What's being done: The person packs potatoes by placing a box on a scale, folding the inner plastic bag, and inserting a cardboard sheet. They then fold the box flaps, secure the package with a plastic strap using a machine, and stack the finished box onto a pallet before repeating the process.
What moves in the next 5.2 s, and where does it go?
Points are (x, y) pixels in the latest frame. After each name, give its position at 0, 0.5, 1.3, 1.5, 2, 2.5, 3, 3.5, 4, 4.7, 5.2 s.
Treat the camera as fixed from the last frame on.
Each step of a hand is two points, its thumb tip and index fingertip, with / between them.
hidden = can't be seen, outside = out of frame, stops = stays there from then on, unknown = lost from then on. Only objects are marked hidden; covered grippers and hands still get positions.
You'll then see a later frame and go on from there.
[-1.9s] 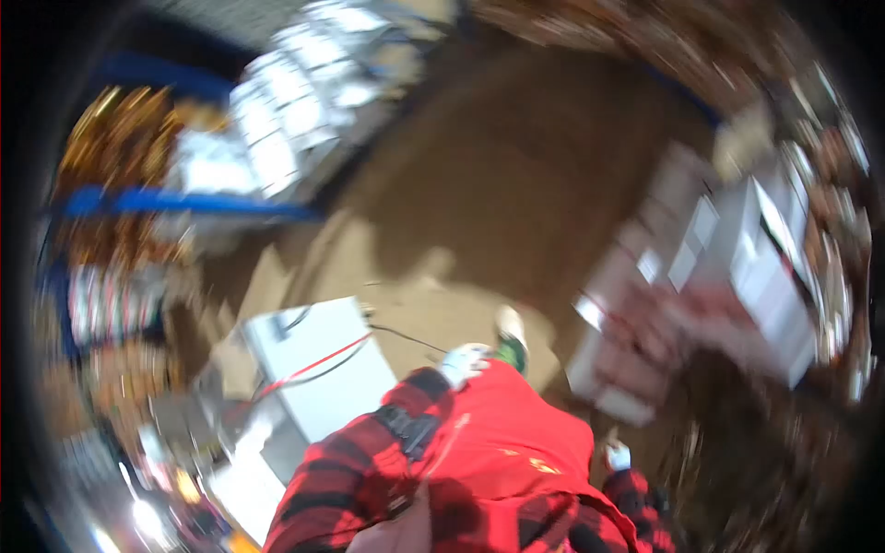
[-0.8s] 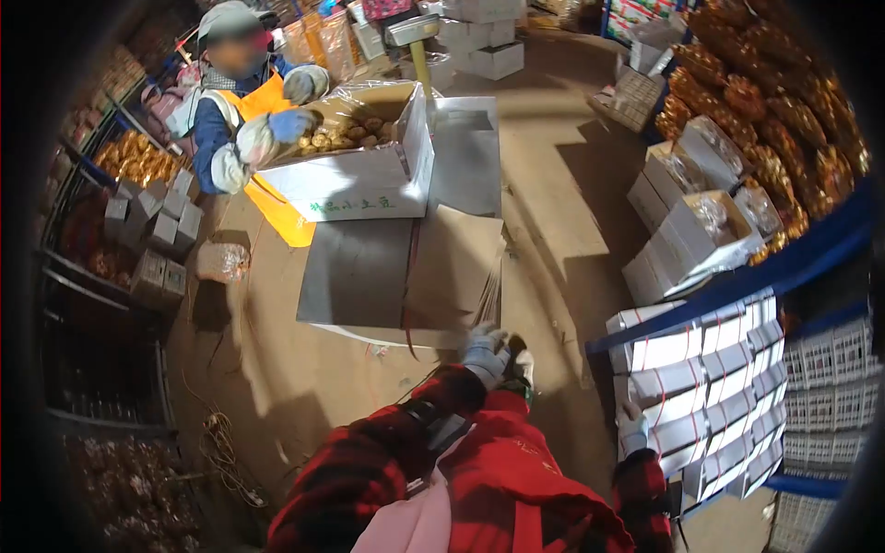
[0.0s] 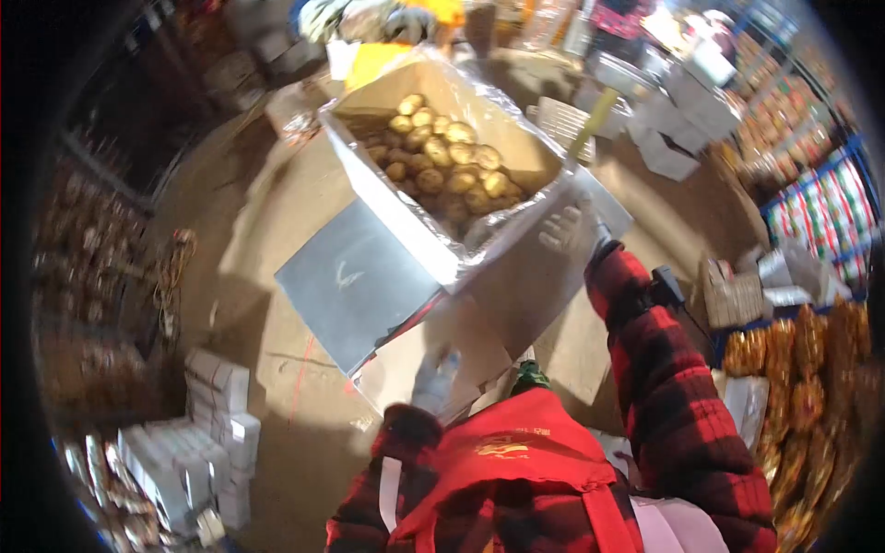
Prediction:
white cardboard box of potatoes: (442, 173) (442, 173) (430, 172) (433, 177) (504, 202) (550, 229) (570, 234) (577, 233) (589, 236) stops
clear plastic liner bag: (445, 155) (445, 155) (452, 162) (450, 170) (517, 190) (589, 209) (602, 220) (612, 218) (612, 216) (604, 234) (608, 235)
left hand: (452, 357)/(445, 341) (546, 211)/(543, 195) (406, 226)/(382, 225) (432, 218)/(413, 224) (523, 257)/(499, 248) (592, 306)/(572, 304) (543, 282)/(535, 277) (568, 282)/(556, 280) (616, 259)/(606, 248) (569, 212)/(548, 213) (614, 255)/(607, 253)
right hand: (576, 199)/(561, 210) (588, 151)/(581, 138) (532, 146)/(536, 146) (527, 159)/(533, 155) (599, 189)/(594, 185) (666, 253)/(666, 250) (668, 235)/(658, 227) (673, 237)/(667, 228) (629, 221)/(615, 221) (573, 182)/(558, 163) (635, 239)/(627, 234)

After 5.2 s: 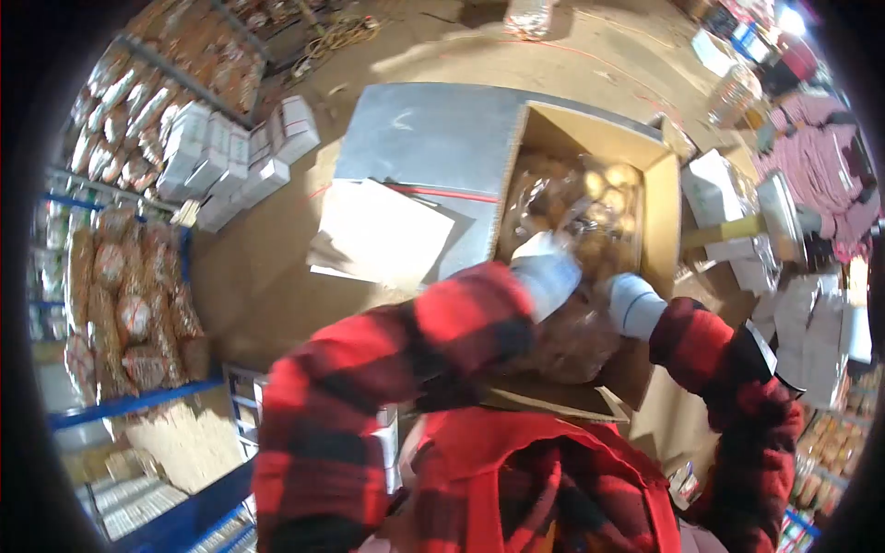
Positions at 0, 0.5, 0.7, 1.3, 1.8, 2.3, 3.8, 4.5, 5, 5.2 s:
white cardboard box of potatoes: (581, 256) (581, 256) (581, 256) (581, 256) (572, 270) (586, 266) (564, 239) (564, 267) (565, 246) (583, 232)
clear plastic liner bag: (570, 263) (550, 258) (533, 251) (584, 194) (584, 194) (584, 194) (584, 194) (584, 194) (584, 194) hidden
cardboard insert sheet: (384, 232) (379, 234) (372, 231) (388, 123) (581, 250) (592, 260) (590, 225) stops
left hand: (551, 282)/(552, 276) (400, 228)/(366, 195) (438, 235)/(408, 209) (379, 187)/(400, 166) (487, 288)/(477, 233) (618, 281)/(630, 224) (617, 179)/(610, 154) (601, 298)/(598, 259) (473, 138)/(474, 114) (556, 149)/(553, 130)
right hand: (599, 306)/(600, 294) (583, 270)/(578, 243) (538, 314)/(528, 280) (464, 227)/(494, 150) (575, 320)/(575, 279) (628, 142)/(633, 106) (626, 168)/(628, 152) (618, 202)/(622, 175) (602, 237)/(615, 201) (597, 236)/(612, 198)

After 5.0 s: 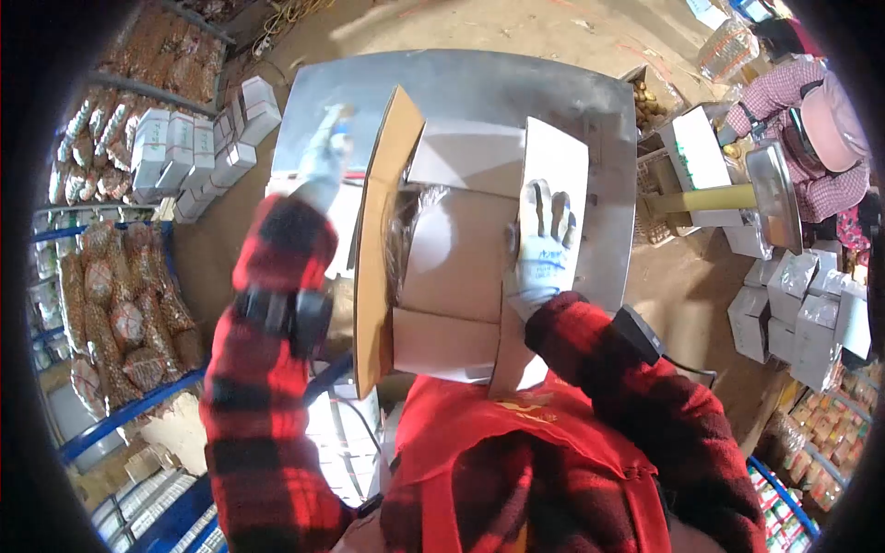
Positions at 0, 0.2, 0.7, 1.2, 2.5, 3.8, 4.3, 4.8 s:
white cardboard box of potatoes: (463, 249) (490, 227) (487, 237) (478, 238) (446, 222) (485, 240) (489, 212) (496, 234)
cardboard insert sheet: (456, 256) (456, 256) (456, 256) (456, 256) hidden (481, 251) hidden hidden
red plastic strap: (353, 180) (353, 180) (353, 180) (353, 180) (375, 187) (637, 134) (572, 169) (570, 183)
left hand: (347, 140)/(347, 112) (462, 128)/(460, 104) (463, 178)/(466, 140) (473, 292)/(477, 242) (260, 161)/(272, 163) (522, 118)/(520, 88) (551, 155)/(549, 119) (547, 155)/(540, 127)
right hand: (515, 233)/(531, 188) (511, 230)/(530, 183) (512, 233)/(534, 188) (495, 310)/(518, 269) (455, 262)/(512, 206) (582, 189)/(571, 186) (590, 189)/(603, 160) (685, 258)/(686, 252)

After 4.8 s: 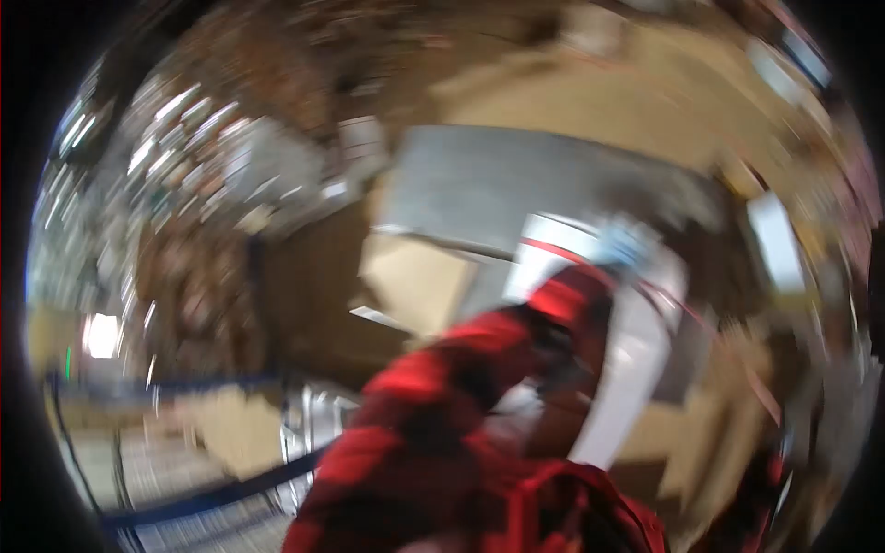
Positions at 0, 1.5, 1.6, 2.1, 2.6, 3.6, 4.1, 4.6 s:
white cardboard box of potatoes: (595, 339) (646, 347) (646, 348) (599, 349) (570, 366) (614, 318) (635, 248) (585, 229)
cardboard insert sheet: hidden hidden hidden hidden hidden (588, 281) (629, 238) hidden
red plastic strap: (664, 293) (618, 310) (626, 300) (654, 285) (606, 246) (629, 198) (626, 154) (606, 147)
left hand: (650, 269)/(646, 239) (657, 255)/(667, 240) (659, 257)/(667, 241) (661, 263)/(663, 235) (591, 375)/(591, 334) (508, 326)/(513, 318) (556, 258)/(547, 235) (458, 234)/(433, 222)
right hand: (751, 375)/(753, 367) (676, 300)/(671, 297) (676, 302)/(673, 297) (635, 433)/(657, 402) (502, 437)/(547, 401) (622, 438)/(657, 409) (618, 372)/(676, 327) (584, 305)/(628, 262)

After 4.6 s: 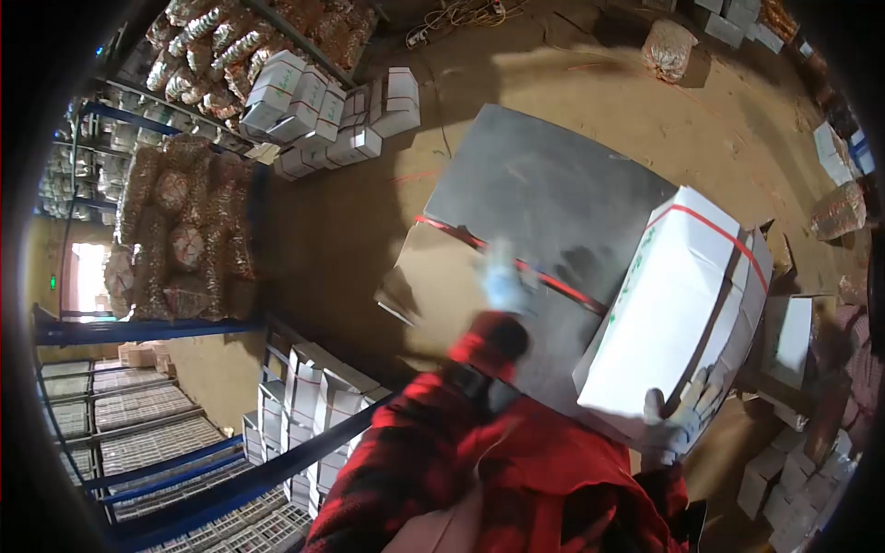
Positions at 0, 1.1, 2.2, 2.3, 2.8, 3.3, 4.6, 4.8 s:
white cardboard box of potatoes: (678, 318) (732, 379) (736, 352) (737, 354) (740, 364) (741, 361) (742, 355) (737, 350)
red plastic strap: (712, 225) (742, 247) (712, 223) stops
red plastic strap: (512, 263) (741, 459) (676, 401) (654, 391) (712, 426) (661, 451) (651, 428) (642, 390)
left hand: (530, 263)/(506, 242) (793, 441)/(797, 450) (719, 377)/(743, 344) (720, 376)/(744, 345) (722, 378)/(746, 351) (722, 377)/(745, 351) (726, 376)/(744, 346) (723, 376)/(741, 344)
right hand: (653, 393)/(706, 370) (691, 441)/(719, 419) (709, 436)/(725, 420) (697, 421)/(705, 410) (757, 464)/(753, 458) (709, 385)/(710, 379) (702, 371)/(703, 367) (704, 384)/(706, 373)

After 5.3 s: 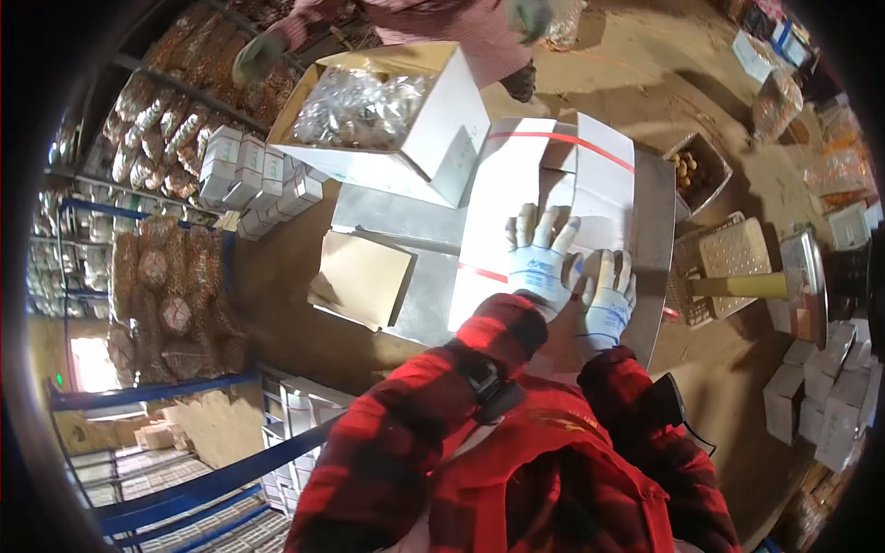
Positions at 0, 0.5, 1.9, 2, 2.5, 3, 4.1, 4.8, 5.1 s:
white cardboard box of potatoes: (553, 228) (520, 249) (539, 242) (540, 246) (509, 360) (367, 527) (207, 369) (187, 285) (188, 234)
red plastic strap: (560, 137) (560, 137) (540, 128) (539, 126) (591, 188) (466, 416) (224, 314) (212, 258) (222, 203)
red plastic strap: (484, 272) (484, 272) (499, 265) (497, 266) (440, 376) (342, 523) (224, 405) (191, 319) (189, 255)
left hand: (576, 259)/(573, 221) (553, 311)/(543, 267) (526, 269)/(532, 250) (524, 266)/(533, 251) (467, 412)/(485, 412) (383, 546)/(393, 543) (240, 420)/(239, 413) (190, 320)/(192, 319) (182, 257)/(184, 258)
right hand: (587, 281)/(607, 251) (519, 177)/(521, 145) (563, 141)/(536, 117) (560, 139)/(536, 116) (613, 269)/(588, 229) outside/(374, 524) (192, 345)/(191, 329) (186, 265)/(189, 254) (197, 213)/(201, 202)

